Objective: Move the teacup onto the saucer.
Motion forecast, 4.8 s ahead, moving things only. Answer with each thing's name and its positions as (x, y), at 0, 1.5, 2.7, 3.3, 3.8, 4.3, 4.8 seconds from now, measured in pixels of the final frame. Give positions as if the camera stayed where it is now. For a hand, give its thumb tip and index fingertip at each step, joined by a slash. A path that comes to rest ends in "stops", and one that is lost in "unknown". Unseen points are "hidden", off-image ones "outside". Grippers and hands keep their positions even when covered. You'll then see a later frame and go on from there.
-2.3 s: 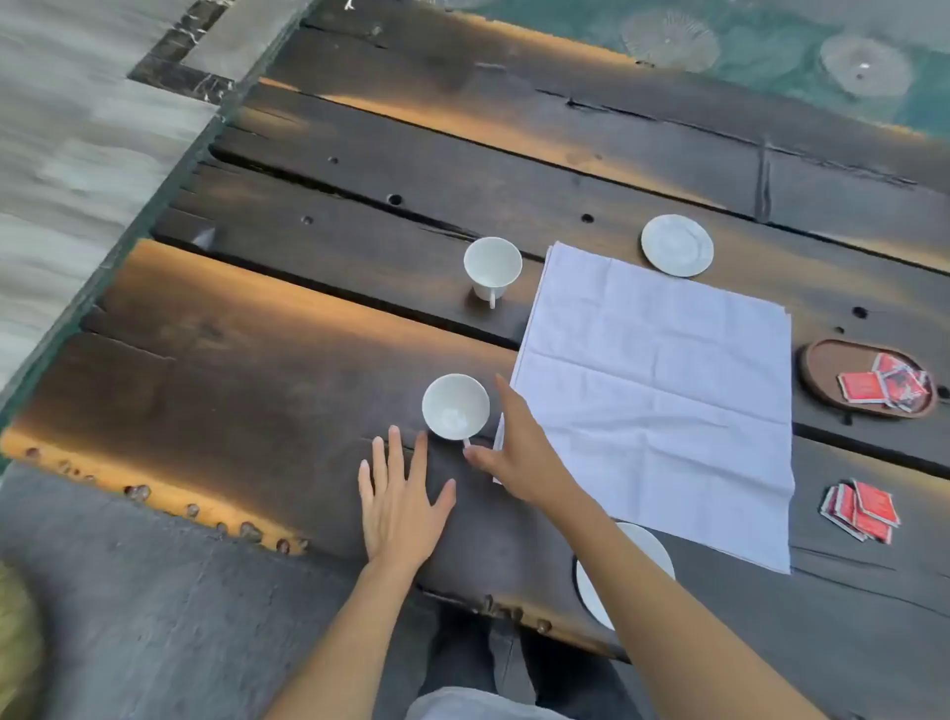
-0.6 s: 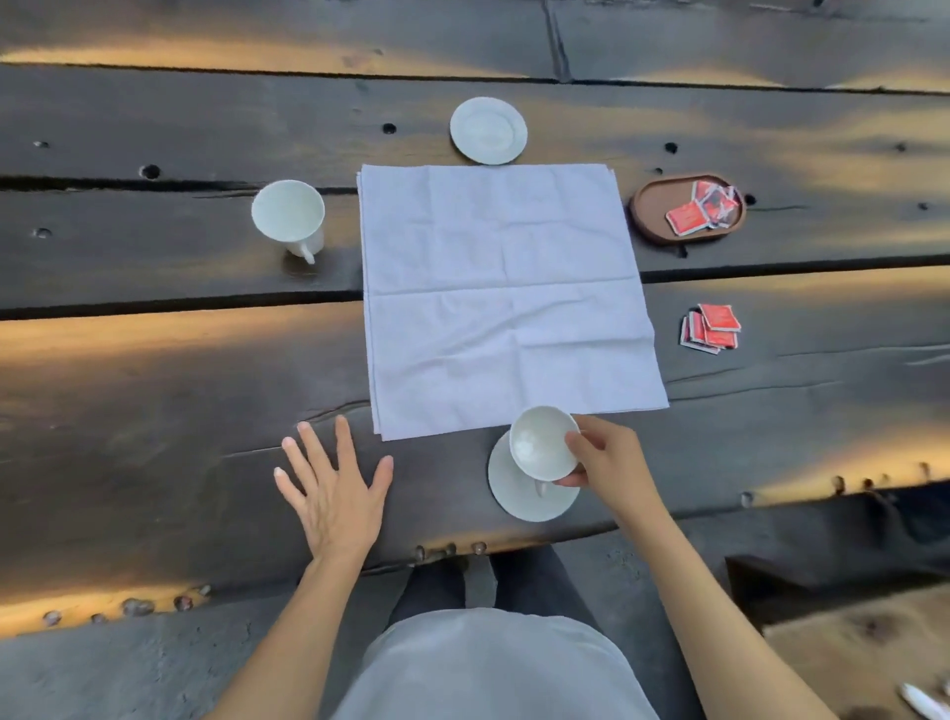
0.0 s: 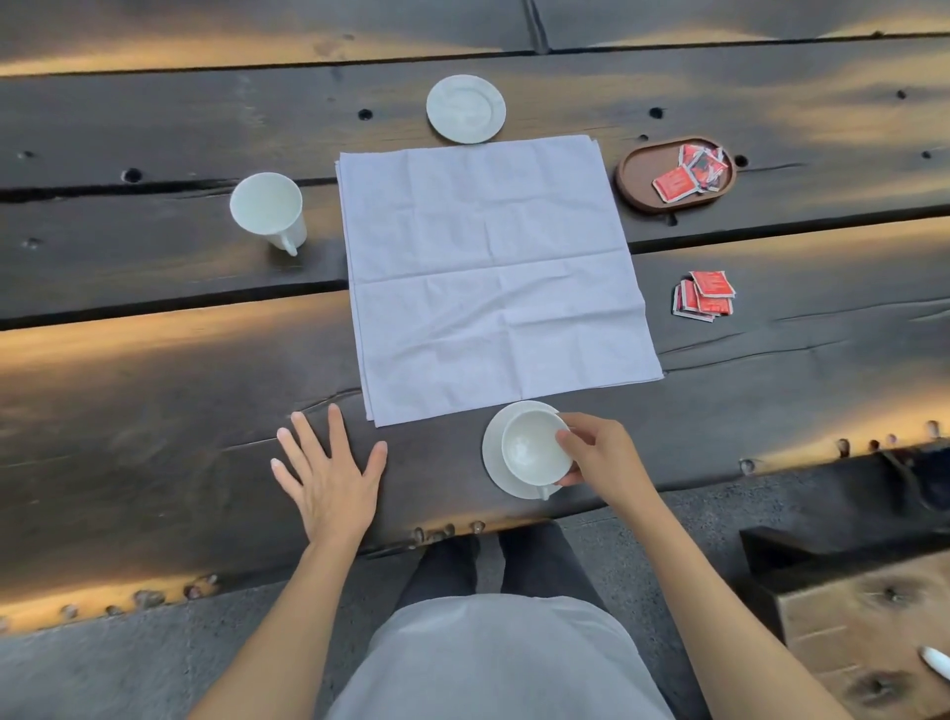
tall white teacup: (270, 209) (270, 209) (354, 140) (468, 84) (471, 81) stops
left hand: (375, 448)/(329, 415) (319, 345)/(280, 316) (319, 302)/(278, 277) stops
right hand: (565, 435)/(548, 422) (470, 263)/(459, 257) (386, 141)/(371, 130) (496, 95)/(490, 82) (502, 90)/(489, 77) (504, 83)/(495, 70) (531, 92)/(534, 89)

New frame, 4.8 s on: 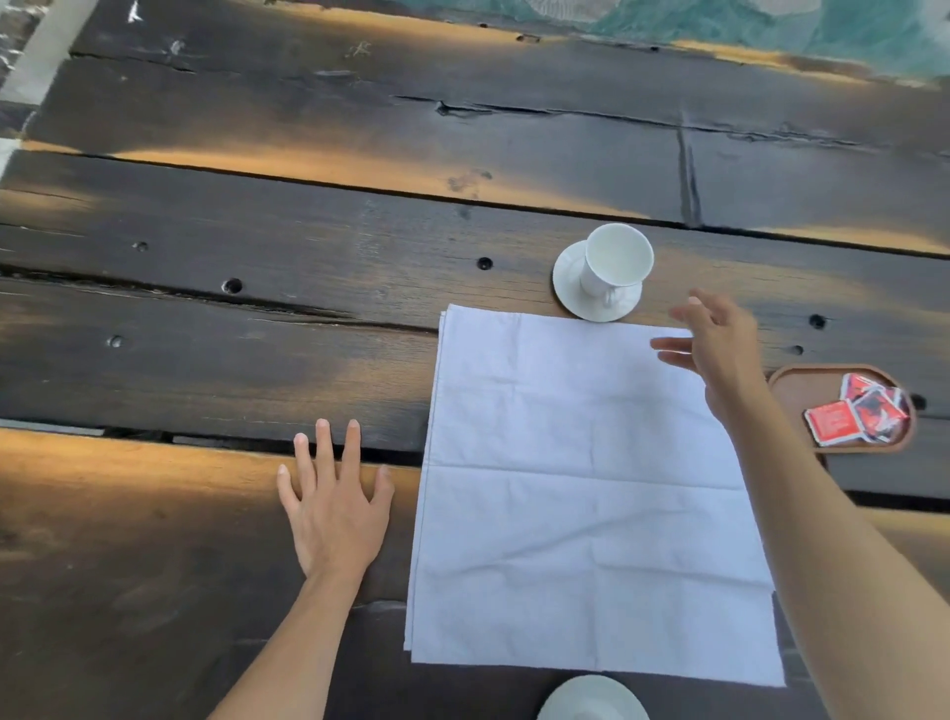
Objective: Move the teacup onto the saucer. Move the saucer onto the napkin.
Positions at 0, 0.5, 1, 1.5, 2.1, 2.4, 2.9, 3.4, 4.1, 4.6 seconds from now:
white saucer: (592, 704) (592, 704) (581, 717) outside (614, 718) stops
left hand: (378, 470)/(345, 429) (432, 565)/(430, 534) outside outside (535, 419)/(541, 417) (537, 314)/(538, 303) (542, 281)/(550, 282) (543, 285)/(549, 286) (425, 466)/(429, 448) (437, 463)/(425, 444)
right hand: (689, 308)/(687, 294) (725, 634)/(704, 613) outside outside (718, 433)/(705, 424) (680, 318)/(669, 307) (652, 299)/(637, 292) (653, 300)/(639, 297) (760, 489)/(747, 479) (762, 504)/(752, 483)

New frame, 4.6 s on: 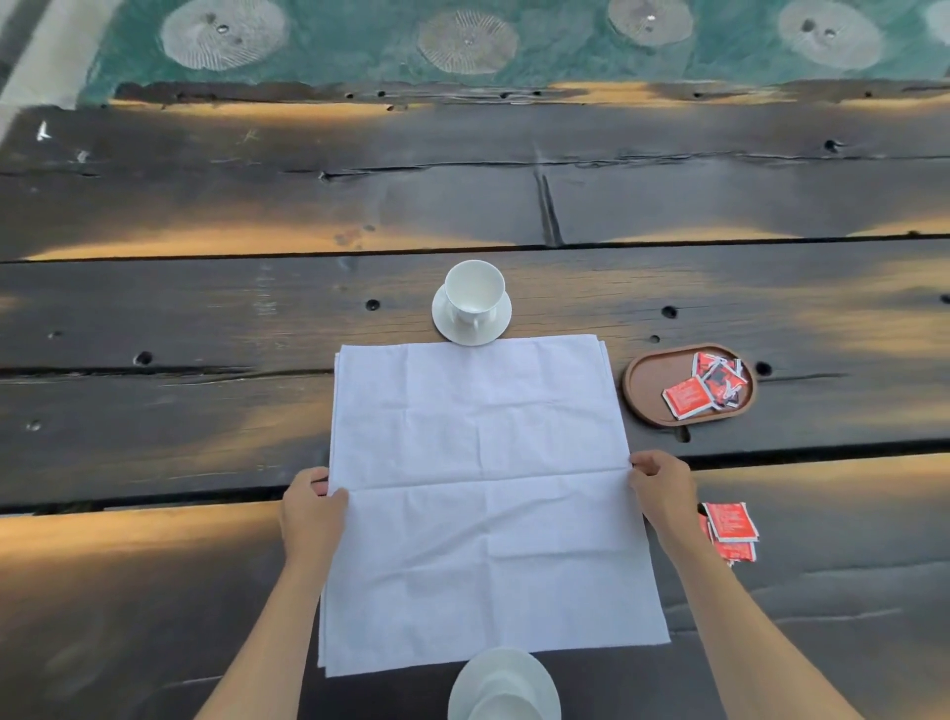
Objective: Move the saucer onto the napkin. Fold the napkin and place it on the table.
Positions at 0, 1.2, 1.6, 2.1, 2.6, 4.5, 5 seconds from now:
white cloth napkin: (484, 481) (486, 479) (486, 475) (500, 486) (562, 528) outside (646, 694)
left hand: (340, 490)/(330, 474) (341, 486)/(335, 465) (333, 484)/(340, 473) (285, 467)/(293, 464) (170, 514)/(174, 531) outside unknown
right hand: (637, 478)/(629, 462) (630, 469)/(624, 463) (632, 467)/(627, 453) (698, 438)/(700, 437) outside outside (737, 612)/(648, 612)

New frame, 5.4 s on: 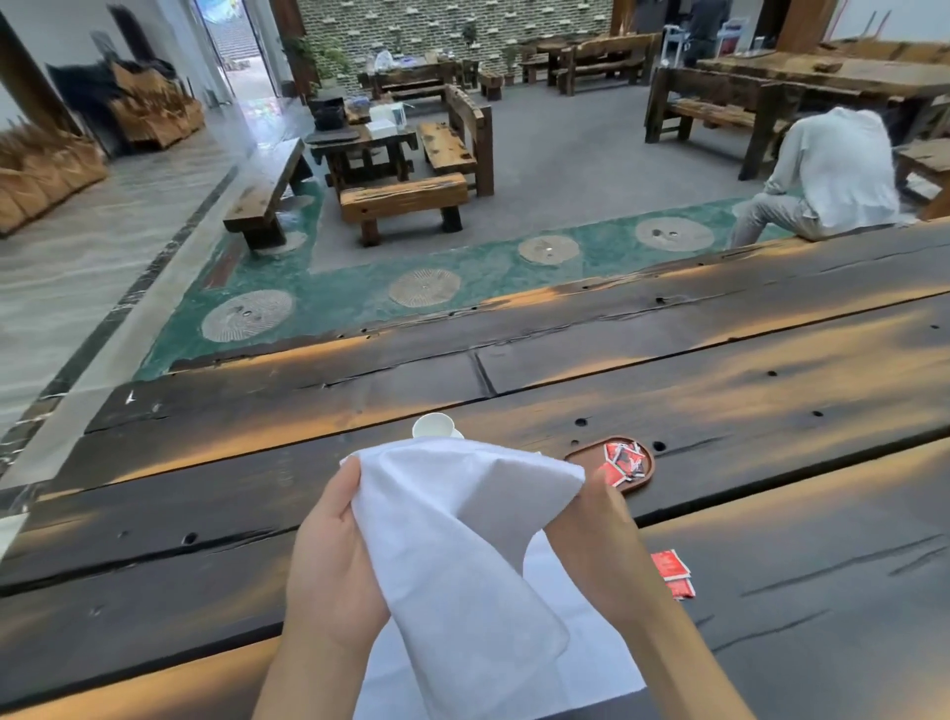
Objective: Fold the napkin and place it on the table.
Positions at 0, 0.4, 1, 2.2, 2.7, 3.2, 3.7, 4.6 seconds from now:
white cloth napkin: (460, 549) (471, 512) (458, 539) (474, 635) (408, 560) (315, 516) (296, 508) (289, 489)
left hand: (357, 457)/(393, 452) (375, 481)/(373, 493) (350, 512)/(346, 497) (386, 600)/(390, 605) (329, 535)/(354, 541) (274, 532)/(284, 518) (264, 525)/(264, 505) (240, 545)/(235, 546)

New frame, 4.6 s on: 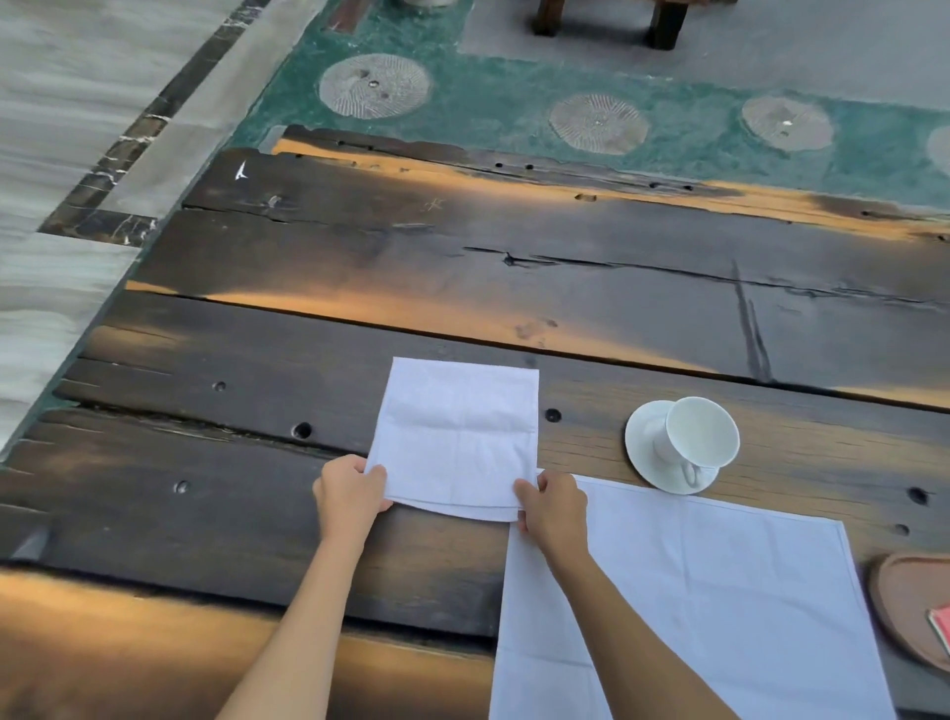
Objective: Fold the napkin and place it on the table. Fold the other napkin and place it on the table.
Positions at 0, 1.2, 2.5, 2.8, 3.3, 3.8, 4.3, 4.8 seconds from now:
white cloth napkin: (686, 624) (682, 679) outside outside hidden outside outside outside
left hand: (368, 478)/(366, 488) (492, 649)/(512, 642) outside outside unknown
right hand: (524, 488)/(539, 501) outside unknown

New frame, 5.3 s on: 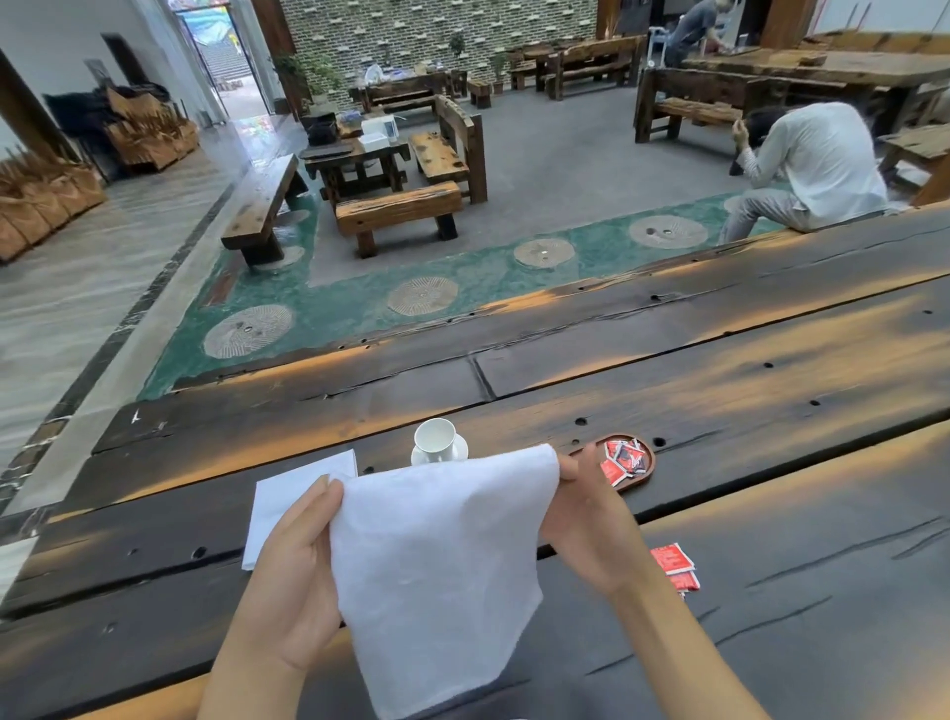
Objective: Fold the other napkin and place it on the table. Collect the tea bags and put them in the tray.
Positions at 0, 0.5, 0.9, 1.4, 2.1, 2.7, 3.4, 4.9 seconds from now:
white cloth napkin: (438, 564) (435, 549) (432, 560) (442, 596) outside (677, 717) outside (677, 696)
left hand: (342, 479)/(365, 483) (341, 506)/(328, 504) (349, 537)/(344, 526) (345, 531)/(339, 545) (595, 691)/(603, 710) (554, 661)/(561, 674) (553, 658)/(558, 671) (586, 577)/(598, 571)
right hand: (576, 431)/(508, 453) (523, 470)/(529, 438) (532, 481)/(527, 464) (551, 478)/(549, 485) (773, 609)/(780, 636) (683, 622)/(706, 629) (684, 633)/(711, 647) (668, 561)/(664, 552)

